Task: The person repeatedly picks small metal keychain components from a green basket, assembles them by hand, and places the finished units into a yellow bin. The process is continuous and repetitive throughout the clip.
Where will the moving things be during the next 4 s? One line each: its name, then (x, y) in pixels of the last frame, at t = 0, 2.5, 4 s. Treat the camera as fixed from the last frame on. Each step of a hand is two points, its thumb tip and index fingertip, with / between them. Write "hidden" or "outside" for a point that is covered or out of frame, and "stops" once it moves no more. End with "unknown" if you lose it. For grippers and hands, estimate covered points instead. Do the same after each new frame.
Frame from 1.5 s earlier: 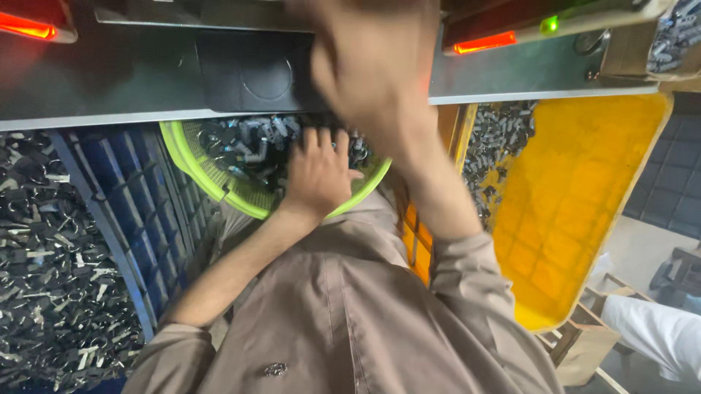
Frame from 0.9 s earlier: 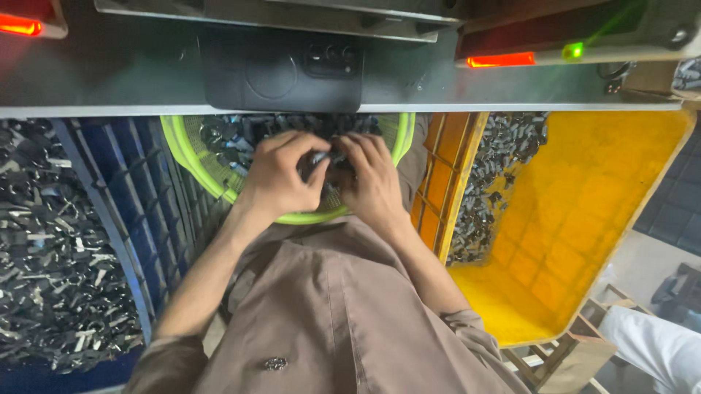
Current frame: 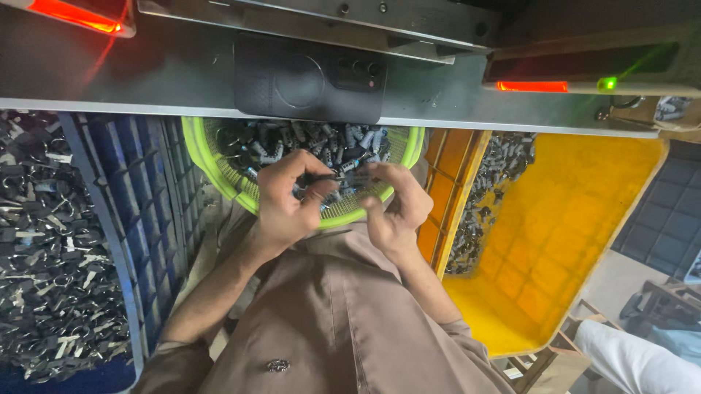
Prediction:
left hand: (336, 181)/(330, 173) (267, 148)/(269, 138) (329, 164)/(336, 154)
right hand: (368, 188)/(376, 166) (285, 173)/(281, 170) (401, 49)/(391, 43)

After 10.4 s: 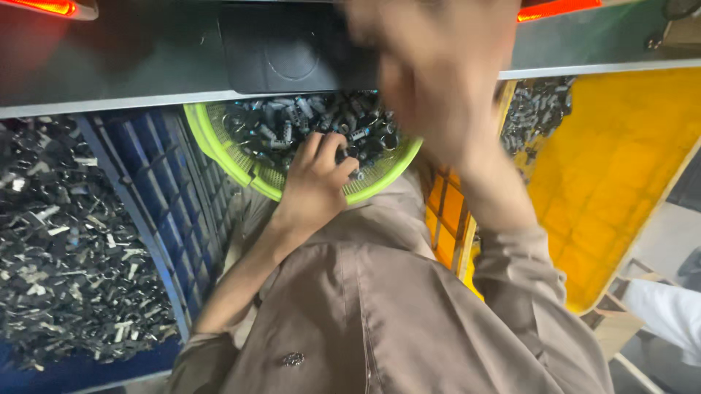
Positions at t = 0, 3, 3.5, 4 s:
right hand: (392, 82)/(389, 53) (283, 116)/(280, 95) outside outside

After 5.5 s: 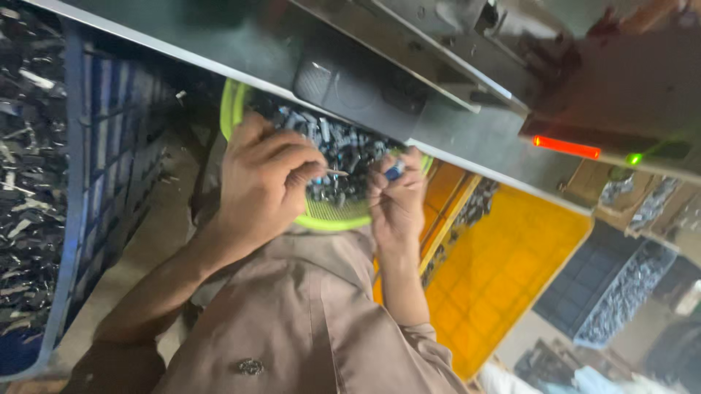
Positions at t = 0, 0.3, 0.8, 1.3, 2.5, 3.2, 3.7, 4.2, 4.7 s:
grey and blue keychain piece: (394, 171) (482, 1) hidden hidden hidden hidden hidden hidden hidden
grey and blue keychain piece: hidden hidden (331, 174) (365, 185) hidden hidden hidden hidden hidden
grey and blue keychain piece: hidden hidden hidden hidden hidden (355, 181) (383, 119) (430, 14) hidden
bunch of black metal keychain blades: hidden hidden hidden hidden hidden hidden (288, 188) (293, 97) (294, 120)
left hand: (314, 167)/(317, 168) (309, 180)/(309, 198) (320, 184)/(314, 189) (337, 194)/(348, 182) (331, 189)/(320, 179) (338, 205)/(354, 200) (289, 192)/(296, 181) (308, 90)/(304, 82) (313, 110)/(311, 103)
right hand: (387, 173)/(410, 161) (482, 19)/(513, 20) (347, 184)/(363, 148) (363, 192)/(380, 182) (420, 97)/(419, 82) (356, 183)/(370, 181) (441, 60)/(470, 73) (456, 37)/(457, 15) (352, 176)/(344, 174)

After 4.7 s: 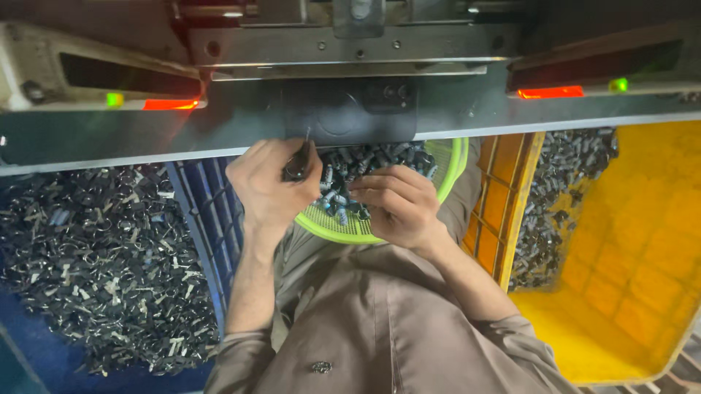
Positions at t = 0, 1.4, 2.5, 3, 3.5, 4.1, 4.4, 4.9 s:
bunch of black metal keychain blades: (298, 162) (138, 270) hidden hidden hidden hidden hidden hidden
grey and blue keychain piece: hidden (366, 186) (371, 207) hidden hidden hidden hidden hidden
left hand: (313, 145)/(305, 143) (186, 217)/(152, 214) (339, 220)/(342, 202) (343, 185)/(332, 169) (329, 159)/(334, 153) (371, 207)/(365, 205) (334, 218)/(330, 218) (317, 232)/(337, 240)
right hand: (374, 187)/(359, 191) (369, 179)/(375, 156) (369, 209)/(376, 192) unknown

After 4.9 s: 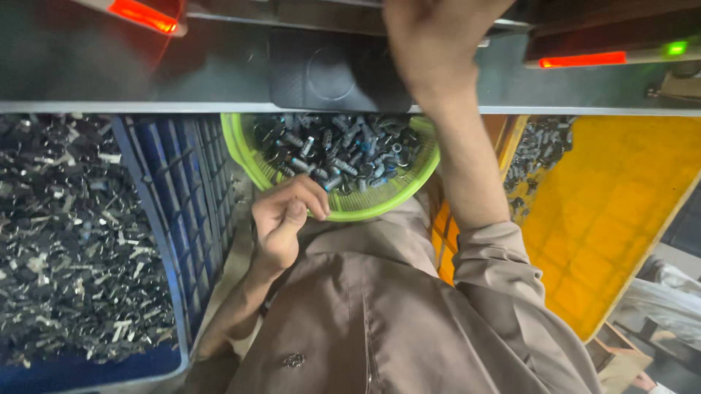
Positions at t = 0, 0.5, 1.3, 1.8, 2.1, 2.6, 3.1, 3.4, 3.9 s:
grey and blue keychain piece: hidden hidden hidden hidden hidden hidden (344, 182) (346, 174) (361, 146)
left hand: (301, 202)/(318, 213) (319, 199)/(326, 205) (331, 205)/(346, 185) (330, 189)/(327, 174) (326, 180)/(333, 161) (293, 171)/(312, 143) (335, 183)/(330, 167) (323, 181)/(324, 172) (311, 170)/(316, 159)

